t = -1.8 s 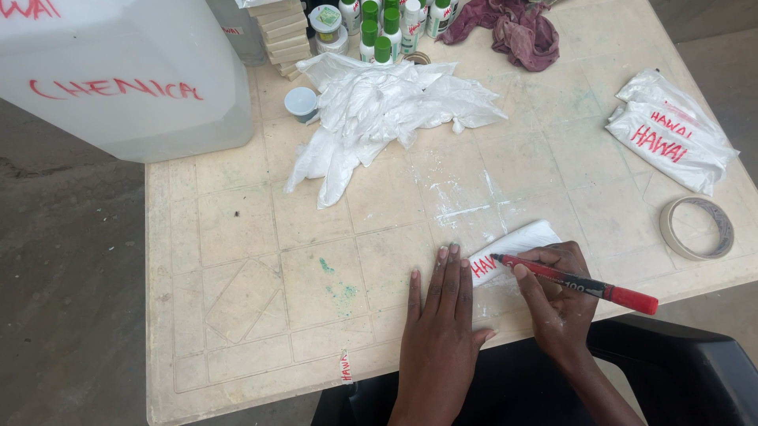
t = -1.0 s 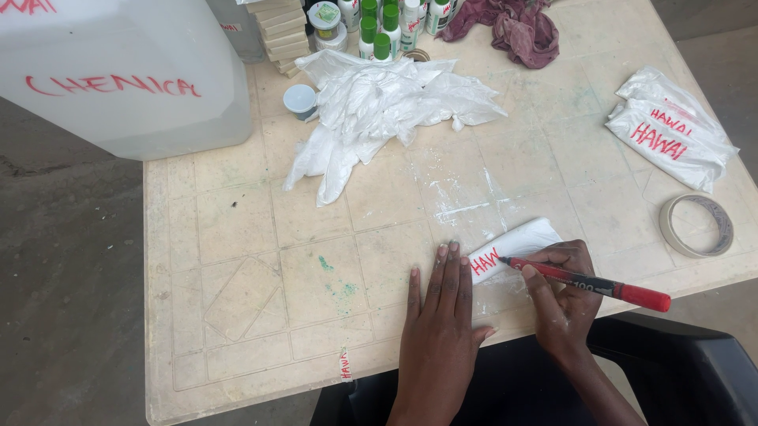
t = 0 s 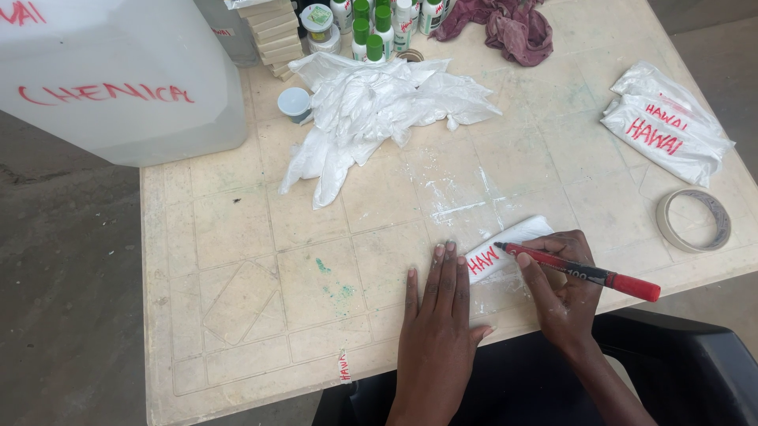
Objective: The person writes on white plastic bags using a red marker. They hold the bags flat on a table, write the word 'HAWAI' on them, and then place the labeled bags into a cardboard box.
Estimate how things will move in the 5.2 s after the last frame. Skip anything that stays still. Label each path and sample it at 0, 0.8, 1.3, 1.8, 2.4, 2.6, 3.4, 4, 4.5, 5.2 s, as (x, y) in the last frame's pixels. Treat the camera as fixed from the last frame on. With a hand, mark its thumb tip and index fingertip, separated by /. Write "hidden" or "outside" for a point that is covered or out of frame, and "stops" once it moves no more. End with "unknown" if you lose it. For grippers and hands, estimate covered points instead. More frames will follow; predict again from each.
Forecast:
red marker pen: (573, 269) (586, 270) (587, 272) (581, 272) (589, 268) (583, 267) (611, 269) (631, 283) (439, 348) (539, 353)
red marker cap: (637, 288) (653, 286) (654, 291) (645, 288) (656, 286) (646, 286) (687, 294) (717, 297) (406, 297) (361, 291)
left hand: (490, 327)/(463, 254) (490, 327)/(463, 255) (491, 327)/(463, 253) (490, 328)/(463, 256) (491, 328)/(463, 256) (490, 328)/(464, 256) (490, 328)/(463, 257) (482, 296)/(466, 248) (394, 293)/(433, 291) (343, 281)/(358, 275)
right hand: (525, 254)/(523, 247) (536, 257)/(535, 253) (535, 256)/(535, 250) (530, 258)/(524, 250) (537, 250)/(538, 246) (531, 249)/(532, 242) (563, 247)/(555, 251) (593, 260)/(576, 270) (436, 351)/(418, 313) (494, 342)/(503, 333)

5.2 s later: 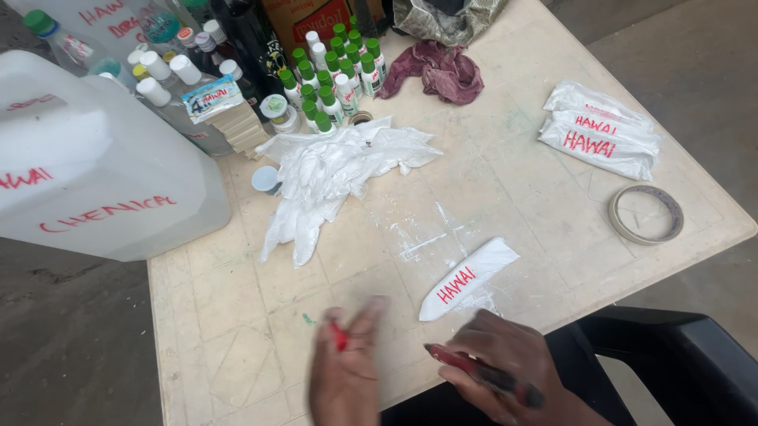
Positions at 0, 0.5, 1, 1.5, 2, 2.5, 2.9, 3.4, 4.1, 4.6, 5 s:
red marker pen: (483, 373) (464, 383) (471, 390) (464, 378) (541, 246) (508, 256) (522, 256) (641, 182) (665, 161) (615, 198) (552, 226)
red marker cap: (339, 337) (406, 340) (446, 355) (434, 351) (514, 200) (480, 217) (496, 215) (635, 133) (674, 117) (609, 145) (541, 181)
small white plastic bag: (467, 278) (467, 278) (467, 278) (467, 278) (467, 278) (461, 287) (470, 281) (565, 182) (594, 146) (591, 152) (591, 152)
left hand: (321, 331)/(335, 323) (390, 326)/(408, 337) (423, 338)/(465, 353) (411, 342)/(450, 346) (438, 316)/(407, 294) (436, 323)/(418, 307) (433, 305)/(426, 300) (514, 181)/(512, 177) (538, 141)/(533, 127) (328, 259)/(309, 253) (282, 312)/(262, 310)
right hand: (442, 369)/(451, 358) (432, 375)/(462, 379) (467, 394)/(477, 397) (467, 371)/(485, 394) (518, 261)/(506, 242) (504, 278)/(483, 251) (507, 277)/(495, 256) (611, 201)/(615, 174) (635, 168)/(647, 158) (587, 193)/(590, 186) (530, 233)/(527, 215)

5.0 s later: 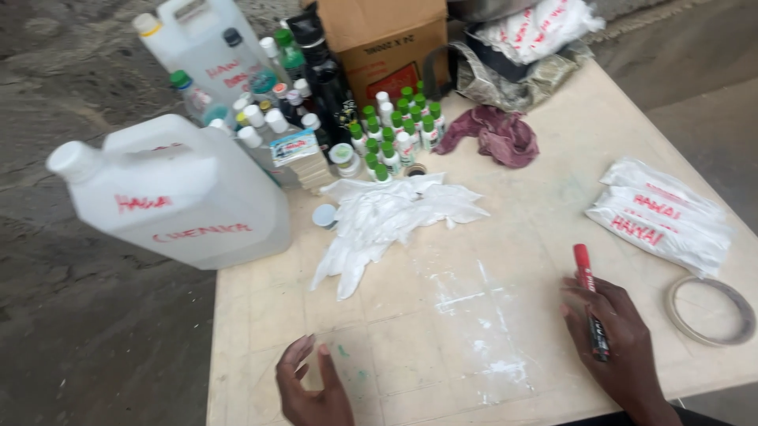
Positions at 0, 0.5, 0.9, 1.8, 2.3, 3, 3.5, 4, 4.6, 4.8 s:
red marker pen: (591, 304) (597, 305) (592, 299) (593, 304) (548, 328) (545, 280) (528, 349) (531, 341) (531, 332) (547, 344)
red marker cap: (582, 257) (588, 258) (584, 253) (580, 258) (528, 278) (539, 237) (523, 299) (530, 291) (536, 286) (557, 296)
small white plastic bag: (354, 266) (349, 269) (348, 265) (349, 321) (479, 342) (479, 311) (468, 309) (465, 311) (467, 308) (471, 308)
left hand: (321, 345)/(305, 341) (351, 280)/(338, 279) (341, 279)/(343, 276) (327, 325)/(330, 330) (443, 325)/(445, 330) (437, 307)/(428, 302) (457, 352)/(452, 333) (467, 356)/(467, 328) (492, 353)/(470, 310) (464, 346)/(441, 308)
right hand: (567, 307)/(565, 289) (573, 307)/(570, 289) (569, 302)/(568, 288) (571, 307)/(567, 288) (513, 352)/(512, 321) (516, 292)/(518, 279) (508, 350)/(497, 337) (508, 341)/(497, 330) (512, 340)/(499, 311) (518, 352)/(515, 330)

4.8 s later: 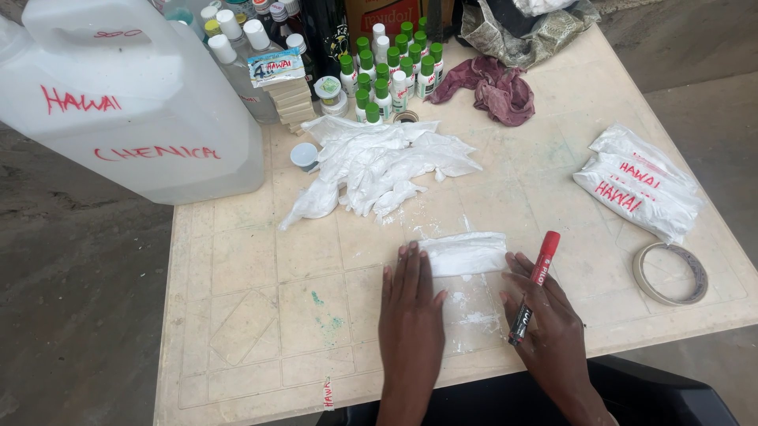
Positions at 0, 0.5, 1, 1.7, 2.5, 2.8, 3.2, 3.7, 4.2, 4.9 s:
red marker pen: (533, 291) (522, 278) (517, 284) (518, 282) (519, 283) (518, 284) (522, 286) (507, 268) (490, 309) (485, 287)
red marker cap: (550, 245) (537, 236) (523, 237) (525, 235) (528, 236) (527, 236) (532, 238) (515, 224) (487, 259) (486, 239)
left hand: (445, 292)/(428, 252) (452, 309)/(421, 269) (455, 305)/(434, 260) (463, 297)/(436, 260) (468, 306)/(446, 259) (465, 300)/(446, 259) (461, 291)/(446, 260) (452, 317)/(436, 283) (445, 317)/(439, 299) (453, 316)/(448, 288)
right hand: (503, 298)/(503, 276) (498, 287)/(496, 271) (492, 294)/(487, 278) (490, 292)/(487, 275) (489, 293)/(488, 275) (489, 293)/(488, 279) (492, 296)/(491, 277) (487, 280)/(481, 264) (467, 319)/(462, 303) (466, 299)/(460, 283)

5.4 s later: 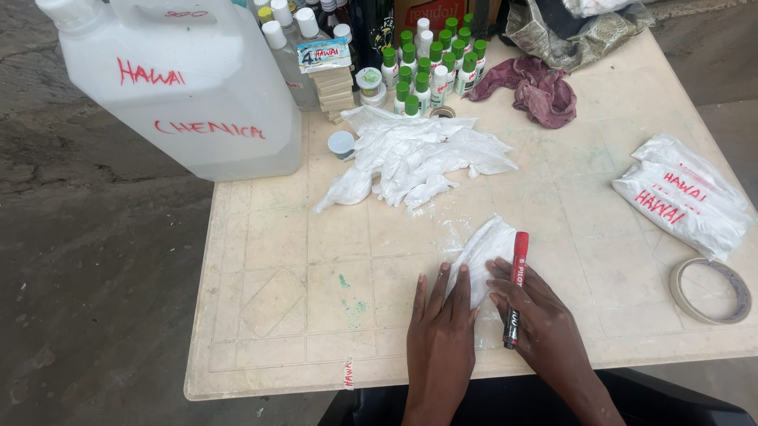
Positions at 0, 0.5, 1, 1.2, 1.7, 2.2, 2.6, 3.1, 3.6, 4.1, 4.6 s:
red marker pen: (515, 292) (515, 296) (513, 311) (511, 312) (494, 309) (479, 303) (474, 307) (486, 309) (658, 293) (700, 301) (664, 306)
red marker cap: (521, 245) (521, 247) (514, 261) (511, 260) (492, 257) (477, 255) (474, 258) (489, 258) (684, 250) (709, 253) (642, 253)
small white plastic bag: (483, 258) (485, 259) (485, 262) (483, 262) (481, 261) (480, 257) (480, 259) (469, 263) (487, 260) (518, 270) (519, 270)
left hand: (475, 308)/(465, 266) (489, 302)/(468, 268) (464, 317)/(463, 283) (465, 316)/(464, 287) (455, 306)/(453, 287) (453, 305)/(450, 285) (449, 306)/(448, 284) (446, 311)/(446, 291) (476, 270)/(465, 246) (523, 245)/(519, 244) (498, 266)/(492, 251)
right hand: (494, 302)/(488, 285) (492, 308)/(489, 288) (491, 320)/(485, 304) (488, 320)/(482, 305) (481, 319)/(465, 302) (490, 314)/(459, 296) (480, 314)/(456, 298) (466, 316)/(464, 295) (629, 287)/(627, 261) (683, 294)/(687, 256) (652, 302)/(645, 262)

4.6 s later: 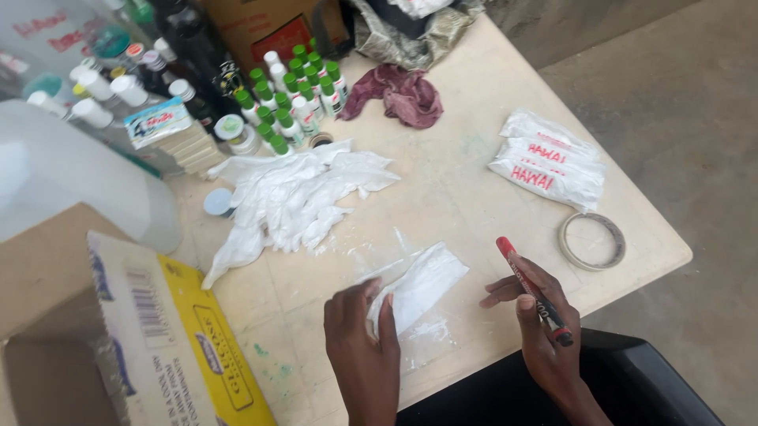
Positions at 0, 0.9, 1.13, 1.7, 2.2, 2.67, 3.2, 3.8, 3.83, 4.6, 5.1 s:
red marker pen: (535, 293) (449, 266) (447, 263) (478, 284) (464, 296) (473, 290) (592, 214) (480, 285) (475, 284) (433, 268) (417, 282)
red marker cap: (506, 247) (432, 221) (433, 218) (431, 261) (407, 331) (437, 336) (402, 319) (363, 301) (364, 302) (401, 326) (402, 325)
small white plastic bag: (418, 288) (391, 268) (388, 258) (388, 259) (388, 259) (388, 259) (388, 259) (393, 257) (394, 257) (390, 255) (394, 249)
left hand: (389, 297)/(381, 282) (357, 303)/(352, 289) (345, 289)/(344, 276) (356, 320)/(348, 294) (385, 352)/(374, 324) (430, 348)/(433, 357) unknown
right hand: (522, 295)/(513, 252) (435, 274)/(424, 258) (435, 269)/(420, 255) (456, 280)/(449, 255) (465, 282)/(437, 294) (460, 285)/(447, 313) (567, 232)/(587, 245) (458, 289)/(449, 276) (453, 289)/(446, 276) (432, 265)/(404, 257) (410, 281)/(389, 272)

